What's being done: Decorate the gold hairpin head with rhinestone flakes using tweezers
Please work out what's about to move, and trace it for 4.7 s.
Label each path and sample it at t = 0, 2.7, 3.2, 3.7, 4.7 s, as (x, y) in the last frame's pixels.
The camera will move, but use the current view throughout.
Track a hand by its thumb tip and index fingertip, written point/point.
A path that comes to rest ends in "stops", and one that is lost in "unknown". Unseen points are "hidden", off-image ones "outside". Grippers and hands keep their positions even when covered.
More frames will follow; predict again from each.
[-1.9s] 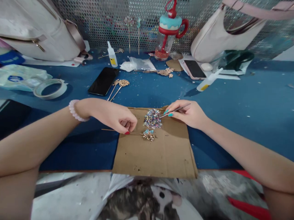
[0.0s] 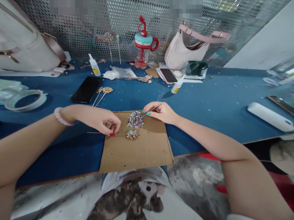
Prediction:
gold hairpin with rhinestone-decorated head: (128, 135) (127, 132) (127, 132) (127, 132) (125, 141)

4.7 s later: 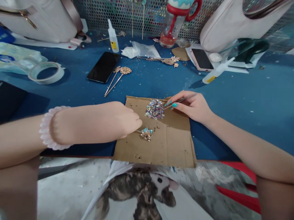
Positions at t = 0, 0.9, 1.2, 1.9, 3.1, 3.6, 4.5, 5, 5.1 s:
gold hairpin with rhinestone-decorated head: (142, 133) (143, 139) (144, 136) (147, 133) stops
metal tweezers: (177, 102) (179, 101) (179, 103) (171, 113) (173, 114) (174, 117) (173, 118) (174, 117) (175, 117)
left hand: (125, 120)/(125, 132) (128, 126)/(122, 133) (130, 128)/(124, 132) (131, 131)/(127, 132) stops
right hand: (171, 105)/(169, 104) (172, 104)/(170, 104) (170, 105)/(169, 106) (160, 114)/(160, 115) (161, 114)/(161, 117) (161, 118)/(161, 120) (161, 120)/(161, 121) (162, 117)/(162, 119) (162, 117)/(162, 119)

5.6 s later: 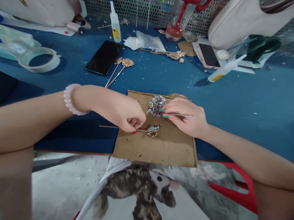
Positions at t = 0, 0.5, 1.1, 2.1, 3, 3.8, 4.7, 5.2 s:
gold hairpin with rhinestone-decorated head: (149, 131) (149, 131) (149, 131) (148, 134) (148, 134) (148, 134) (151, 130) (165, 118)
metal tweezers: (177, 114) (177, 115) (178, 125) (184, 132) (178, 139) (176, 140) (186, 94) (185, 93)
left hand: (133, 128)/(129, 128) (133, 126)/(128, 129) (132, 128)/(127, 128) (132, 127)/(125, 130) (132, 127)/(125, 128) (132, 127)/(126, 127) (136, 128)/(129, 128) (155, 134)/(147, 129)
right hand: (163, 114)/(163, 114) (163, 114)/(163, 115) (163, 123)/(164, 123) (166, 133)/(167, 134) (161, 139)/(160, 140) (160, 139)/(162, 140) (179, 97)/(184, 96) (191, 82)/(195, 77)

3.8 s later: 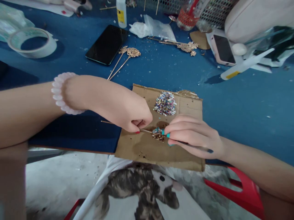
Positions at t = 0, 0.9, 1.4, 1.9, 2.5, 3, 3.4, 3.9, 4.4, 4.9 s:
gold hairpin with rhinestone-decorated head: (153, 133) (157, 129) (175, 117) (172, 113) (172, 113) (172, 113) (173, 113) (173, 114) (174, 114) (173, 111)
metal tweezers: (187, 144) (196, 92) (194, 90) stops
glue bottle with yellow label: (241, 67) (241, 67) (241, 67) (239, 65) (217, 84) (231, 100) (219, 103) (219, 102) (224, 98) (208, 99)
left hand: (136, 125)/(130, 125) (141, 126)/(134, 126) (163, 135)/(153, 129) (177, 143)/(160, 134) (179, 141)/(165, 129) (175, 136)/(170, 123) (176, 137)/(174, 123) (176, 136)/(174, 123) (177, 137)/(177, 124) (178, 131)/(177, 119)
right hand: (168, 140)/(170, 141) (188, 95)/(192, 94) (202, 79)/(207, 73) (223, 65)/(241, 53) (205, 91)/(214, 73) (230, 104)/(226, 95) (220, 97)/(216, 100) (218, 97)/(215, 98) (221, 105)/(216, 88) (209, 109)/(214, 85)

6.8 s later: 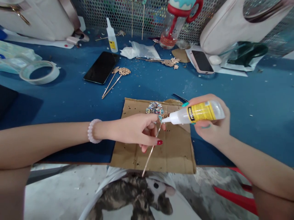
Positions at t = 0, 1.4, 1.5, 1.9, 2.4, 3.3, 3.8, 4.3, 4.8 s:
glue bottle with yellow label: (197, 113) (198, 105) (197, 105) (195, 106) (198, 105) (187, 97) (188, 99) (178, 104) (179, 106)
left hand: (163, 143)/(164, 132) (162, 142)/(164, 133) (163, 143)/(164, 133) (162, 143)/(165, 133) (163, 143)/(164, 133) (165, 137)/(166, 128) stops
right hand: (199, 126)/(188, 108) (207, 104)/(194, 100) (205, 105)/(194, 100) (202, 107)/(193, 101) (208, 107)/(194, 100) (196, 52)/(199, 87) unknown

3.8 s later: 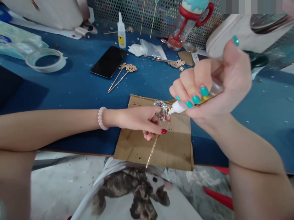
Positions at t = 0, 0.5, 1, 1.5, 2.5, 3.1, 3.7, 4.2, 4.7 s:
glue bottle with yellow label: (198, 98) (190, 102) (192, 103) (198, 104) (193, 103) (195, 102) (196, 102) (196, 101) (195, 97)
right hand: (226, 26)/(208, 96) (198, 44)/(201, 101) unknown

